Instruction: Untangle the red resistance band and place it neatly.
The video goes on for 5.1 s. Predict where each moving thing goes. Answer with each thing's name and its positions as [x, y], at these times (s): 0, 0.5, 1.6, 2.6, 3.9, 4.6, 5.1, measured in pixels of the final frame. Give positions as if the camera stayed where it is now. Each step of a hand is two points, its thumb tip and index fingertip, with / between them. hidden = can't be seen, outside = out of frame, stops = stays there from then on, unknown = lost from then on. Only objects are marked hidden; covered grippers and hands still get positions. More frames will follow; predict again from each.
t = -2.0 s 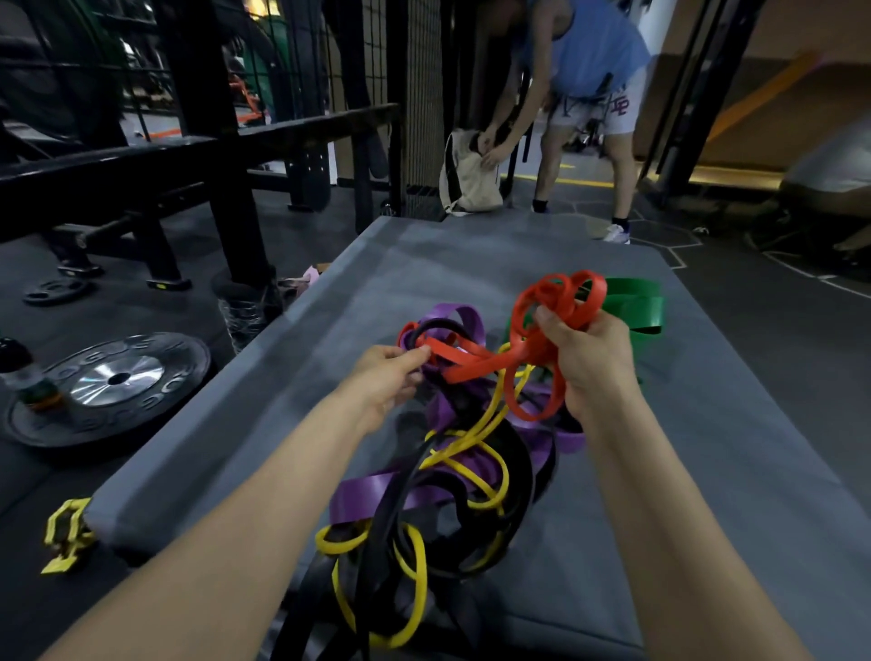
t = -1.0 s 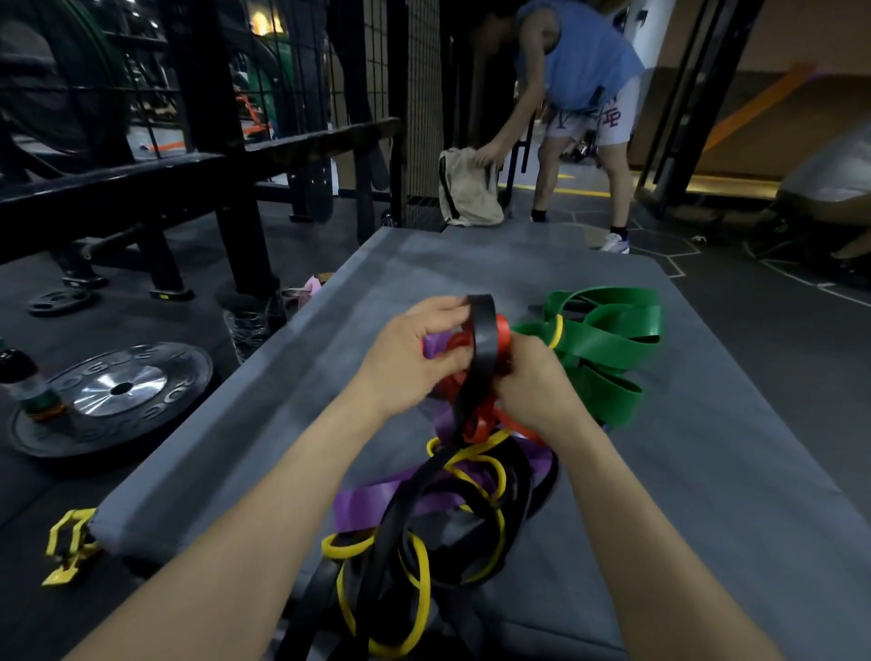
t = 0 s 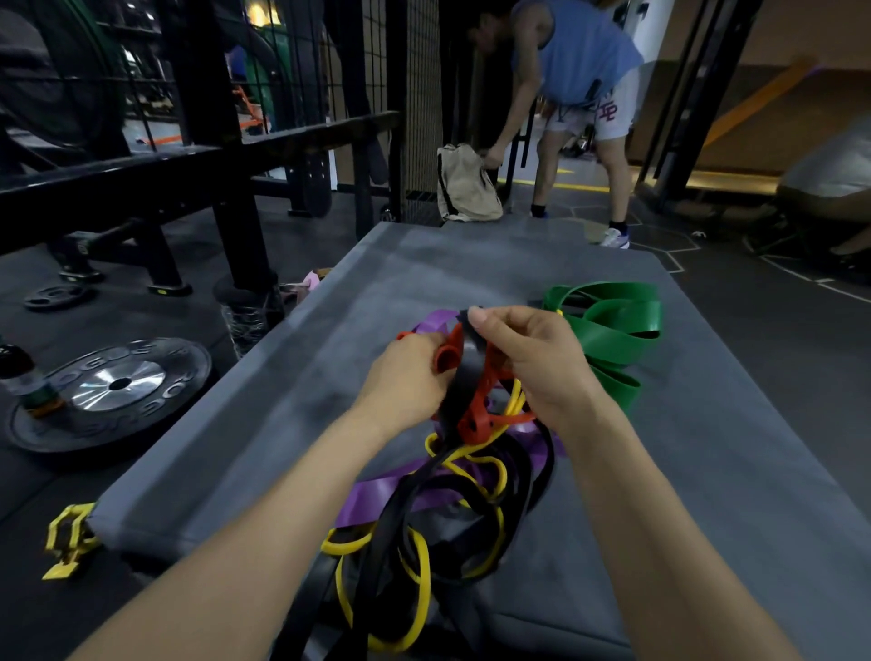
red resistance band: [474, 388] [406, 330] [340, 383] [328, 382] [315, 367] [349, 375] [338, 385]
purple resistance band: [442, 457] [442, 457] [441, 412] [454, 404] [447, 390] [446, 381] [435, 382]
black resistance band: [429, 484] [452, 489] [449, 513] stops
yellow resistance band: [456, 477] [474, 460] [461, 465] stops
left hand: [448, 354]/[450, 367] [397, 292]/[387, 318] [316, 357]/[246, 352] [399, 389]/[403, 376] [430, 354]/[431, 375] [346, 346]/[323, 365] [360, 349]/[360, 351]
right hand: [466, 312]/[460, 334] [567, 375]/[575, 384] [423, 388]/[425, 351] [455, 333]/[460, 339] [426, 344]/[433, 360] [451, 328]/[467, 335] [423, 364]/[425, 345]

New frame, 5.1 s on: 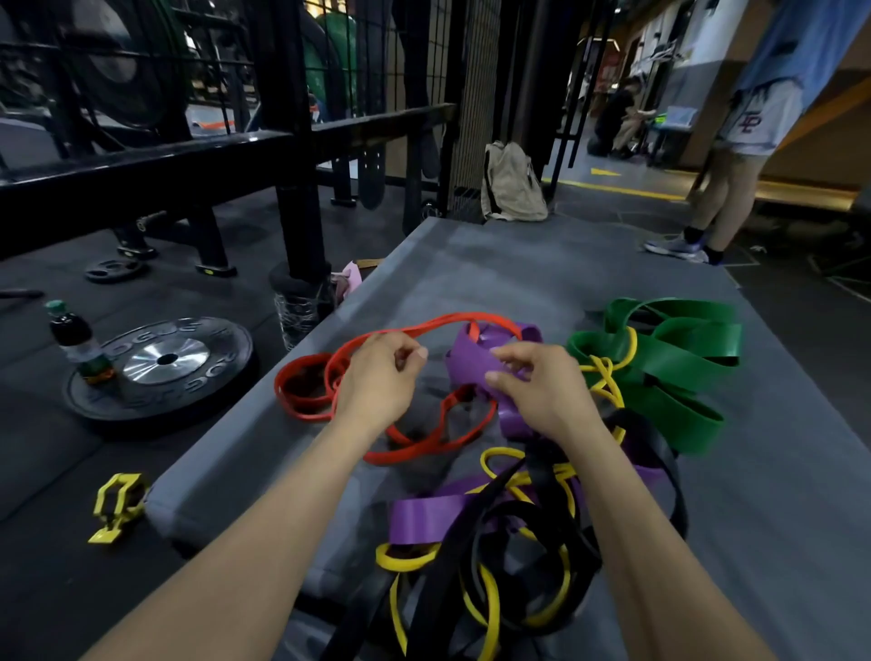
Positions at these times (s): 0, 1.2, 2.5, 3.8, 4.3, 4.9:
red resistance band: [395, 388] [401, 392] [353, 396] [442, 319] [444, 298] [356, 258]
purple resistance band: [501, 395] [498, 377] [512, 385] [512, 385] [512, 385] [456, 368]
left hand: [420, 352]/[419, 354] [372, 330]/[358, 322] [309, 307]/[288, 324] [339, 310]/[319, 284] [484, 264]/[481, 247] [341, 163]/[354, 181]
right hand: [486, 374]/[489, 353] [510, 384]/[503, 370] [487, 290]/[504, 278] [498, 248]/[490, 264] [441, 183]/[444, 211] [451, 332]/[469, 346]

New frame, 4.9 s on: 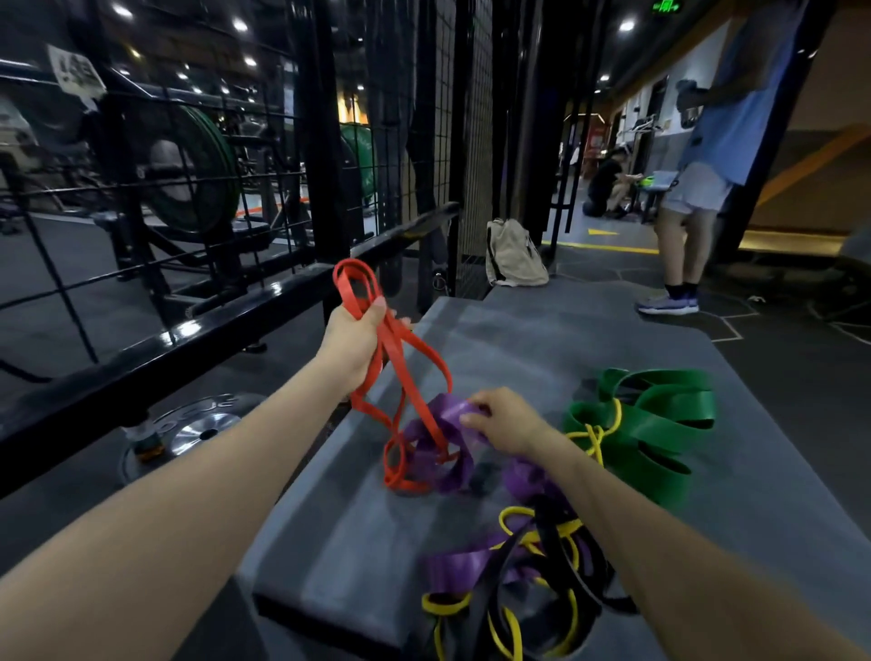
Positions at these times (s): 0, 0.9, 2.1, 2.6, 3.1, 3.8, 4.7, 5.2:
red resistance band: [392, 368] [382, 432] [445, 446] [388, 418] [402, 457] [376, 456] [393, 458] [412, 467]
purple resistance band: [470, 457] [533, 452] [524, 465] [536, 462] [525, 469] [529, 465] [570, 457] [570, 470]
left hand: [380, 302]/[390, 314] [355, 375]/[343, 365] [448, 505]/[412, 432] [337, 405]/[315, 393] [399, 457]/[379, 393] [433, 490]/[413, 482] [396, 389]/[388, 399] [421, 432]/[411, 432]
right hand: [465, 419]/[479, 431] [596, 371]/[589, 372] [514, 441]/[518, 426] [537, 417]/[545, 411] [546, 434]/[535, 429] [539, 458]/[537, 445] [605, 421]/[590, 408] [584, 444]/[559, 424]

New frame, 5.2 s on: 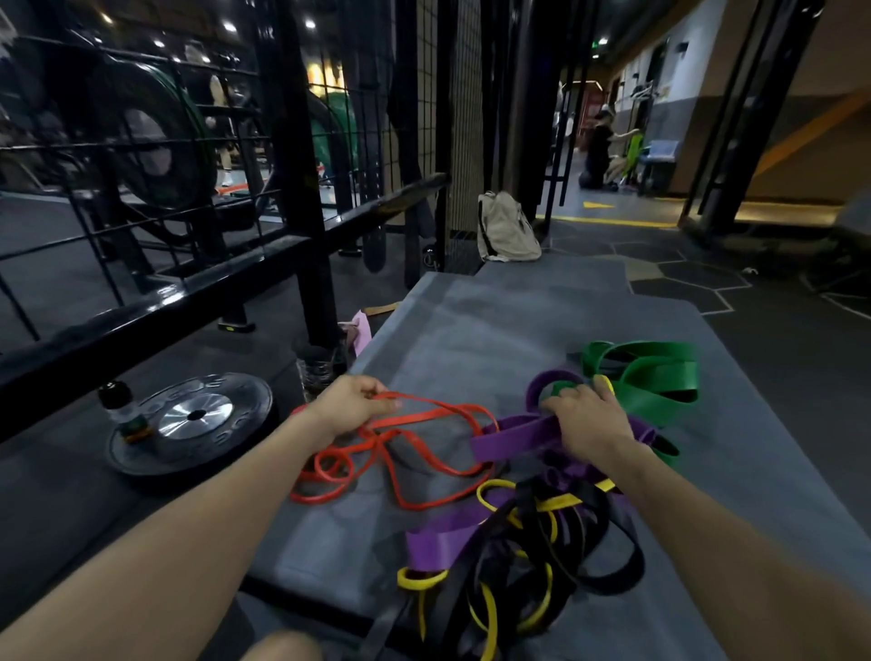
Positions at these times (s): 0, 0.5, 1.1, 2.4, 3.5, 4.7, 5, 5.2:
red resistance band: [388, 443] [370, 448] [350, 449] [366, 381] [392, 270] [413, 287] [411, 306] [399, 322]
purple resistance band: [538, 443] [501, 447] [457, 451] stops
left hand: [397, 408]/[386, 408] [354, 444]/[333, 443] [311, 454]/[314, 445] [315, 189]/[306, 166] [372, 165]/[381, 187] [430, 328]/[430, 316] [422, 325]/[422, 319] [395, 340]/[396, 335]
right hand: [563, 416]/[539, 397] [506, 423]/[529, 423] [391, 470]/[403, 461] [358, 346]/[355, 333] [389, 319]/[402, 311] [404, 231]/[410, 229] [402, 246]/[399, 245] [415, 276]/[418, 266]

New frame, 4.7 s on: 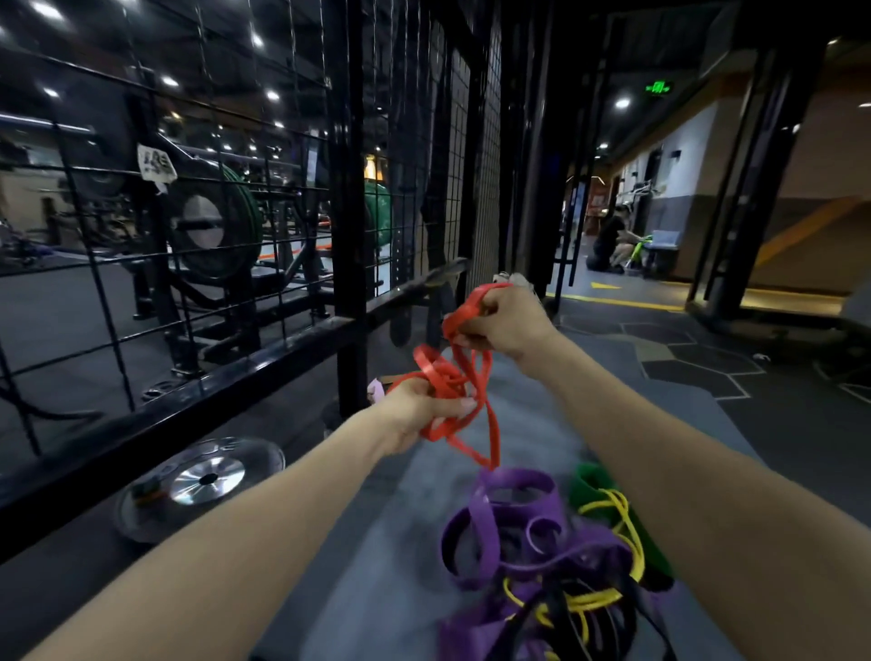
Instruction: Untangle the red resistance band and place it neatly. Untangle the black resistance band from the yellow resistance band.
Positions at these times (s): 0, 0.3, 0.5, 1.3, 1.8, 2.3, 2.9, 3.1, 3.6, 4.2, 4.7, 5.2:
red resistance band: [456, 375] [453, 391] [440, 405] [476, 327] [490, 411] stops
purple resistance band: [514, 538] [514, 538] [514, 538] [514, 538] [514, 538] [533, 530] [568, 623] [569, 615] [561, 609] [561, 598] [568, 614] [553, 595]
black resistance band: [578, 613] [578, 613] [578, 613] [578, 613] [578, 613] [578, 613] [578, 613] outside outside outside outside outside
yellow resistance band: [592, 586] [592, 586] [592, 586] [592, 586] [592, 586] [592, 586] [592, 586] [592, 586] [592, 586] [592, 586] [599, 650] [574, 624]
left hand: [467, 411]/[468, 401] [460, 408]/[460, 403] [433, 421]/[436, 416] [481, 337]/[483, 336] [467, 412]/[460, 407] [501, 478]/[494, 476] [525, 592]/[525, 558] [527, 593]/[527, 557] [526, 595]/[523, 574] [538, 565]/[523, 578] [607, 586]/[580, 553] [528, 581]/[553, 566]
right hand: [452, 327]/[460, 327] [448, 339]/[449, 339] [456, 364]/[462, 356] [498, 328]/[501, 325] [512, 432]/[514, 409] [532, 472]/[535, 461] [593, 572]/[584, 556] [577, 572]/[569, 556] [573, 587]/[563, 575] [648, 590]/[620, 565] [605, 557]/[614, 568] [613, 562]/[596, 543]

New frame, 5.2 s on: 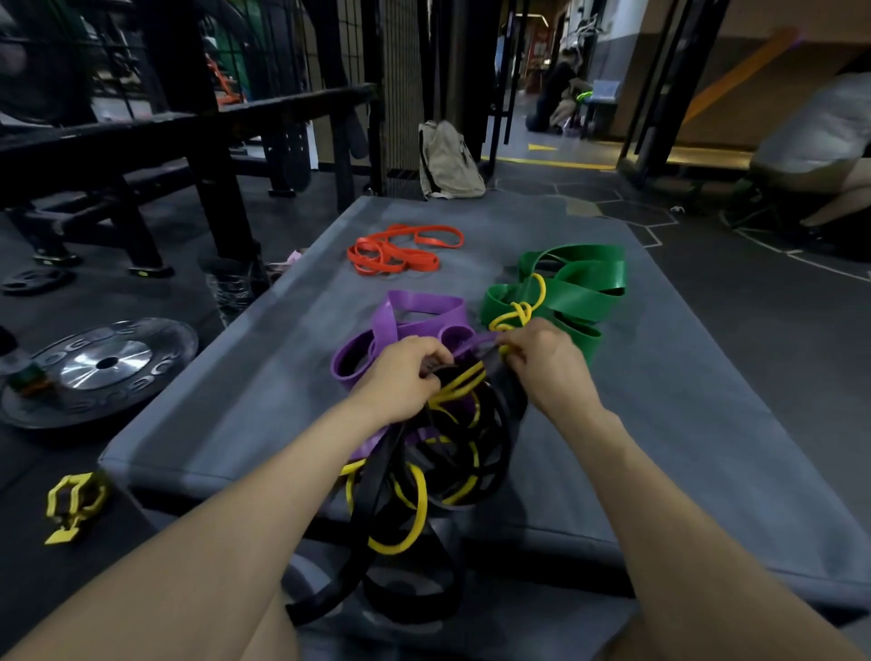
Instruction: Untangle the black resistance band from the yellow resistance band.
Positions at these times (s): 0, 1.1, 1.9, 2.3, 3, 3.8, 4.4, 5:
purple resistance band: [408, 334] [331, 356] [331, 356] [331, 356] [361, 342] [371, 331] [368, 339] [368, 339]
black resistance band: [435, 457] [393, 470] [383, 425] [392, 411] [422, 432] [433, 438] [449, 436] [399, 403]
yellow resistance band: [456, 388] [421, 422] [377, 380] [388, 379] [439, 360] [456, 352] [504, 372] [438, 306]
left hand: [428, 379]/[453, 363] [359, 450]/[350, 422] [322, 358]/[303, 347] [297, 349]/[289, 344] [382, 360]/[351, 365] [389, 354]/[388, 318] [486, 407]/[467, 382] [444, 270]/[436, 247]
right hand: [512, 350]/[497, 338] [446, 429]/[442, 391] [430, 345]/[438, 354] [494, 301]/[487, 315] [507, 326]/[505, 334] [512, 360]/[506, 367] [545, 350]/[537, 347] [516, 345]/[517, 330]

